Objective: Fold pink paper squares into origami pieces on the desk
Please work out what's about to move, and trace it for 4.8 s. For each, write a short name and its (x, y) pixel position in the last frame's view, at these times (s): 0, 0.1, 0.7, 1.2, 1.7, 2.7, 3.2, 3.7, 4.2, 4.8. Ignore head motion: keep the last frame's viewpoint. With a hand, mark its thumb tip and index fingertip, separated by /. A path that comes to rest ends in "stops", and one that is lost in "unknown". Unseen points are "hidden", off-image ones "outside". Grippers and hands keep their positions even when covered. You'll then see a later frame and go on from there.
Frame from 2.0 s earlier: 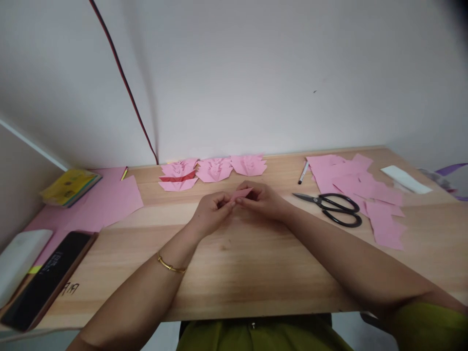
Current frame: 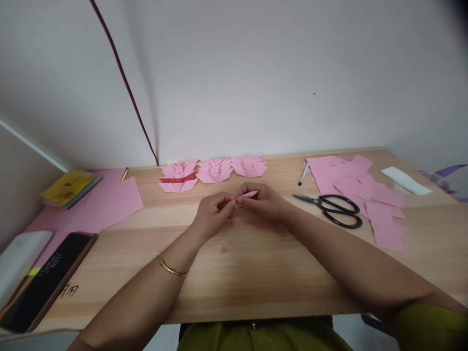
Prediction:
small folded pink paper: (244, 196) (244, 196) (242, 196) (236, 194) (237, 194) (237, 197) (234, 191) (232, 195) (237, 196) (233, 195)
left hand: (236, 203)/(237, 206) (236, 203)/(237, 205) (236, 202)/(239, 205) (230, 194)/(232, 199) (238, 202)/(237, 210) (237, 204)/(238, 209) (233, 198)/(234, 203) (234, 200)/(234, 204) (237, 203)/(236, 210) (237, 203)/(235, 206)
right hand: (239, 202)/(239, 202) (240, 198)/(239, 202) (238, 195)/(239, 202) (241, 199)/(234, 196) (236, 201)/(238, 199) (236, 198)/(239, 200) (239, 195)/(239, 193) (238, 196)/(236, 196) (235, 201)/(236, 203) (237, 200)/(237, 198)

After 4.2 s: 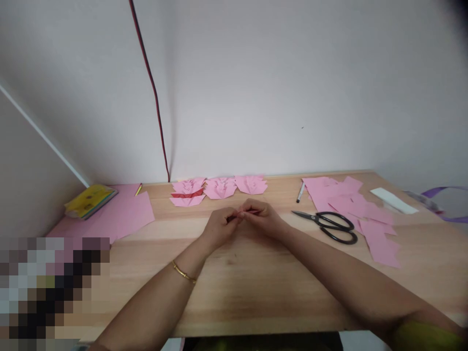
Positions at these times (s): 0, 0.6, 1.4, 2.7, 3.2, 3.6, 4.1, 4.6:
small folded pink paper: (242, 211) (238, 209) (241, 212) (245, 220) (242, 217) stops
left hand: (243, 217)/(241, 224) (242, 216)/(240, 220) (248, 219)/(244, 221) (247, 227)/(244, 231) (244, 223)/(242, 227) (245, 223)/(241, 227) (244, 223)/(240, 225) (238, 217)/(243, 223)
right hand: (241, 214)/(241, 217) (242, 214)/(242, 212) (244, 209)/(246, 216) (248, 205)/(242, 216) (242, 220)/(241, 221) (243, 214)/(244, 220) stops

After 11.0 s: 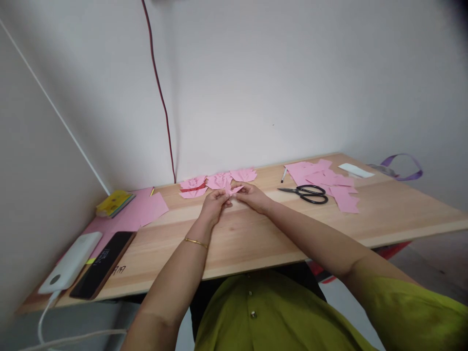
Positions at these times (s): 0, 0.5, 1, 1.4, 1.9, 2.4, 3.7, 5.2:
small folded pink paper: (232, 190) (233, 190) (232, 191) (231, 194) (231, 196) (230, 198) (229, 197) (231, 202)
right hand: (233, 196)/(232, 190) (234, 193)/(235, 191) (233, 193)/(234, 193) (233, 195)/(235, 195) (233, 195)/(234, 193) (232, 194)/(233, 192) (234, 190)/(234, 196) (233, 198)/(235, 200)

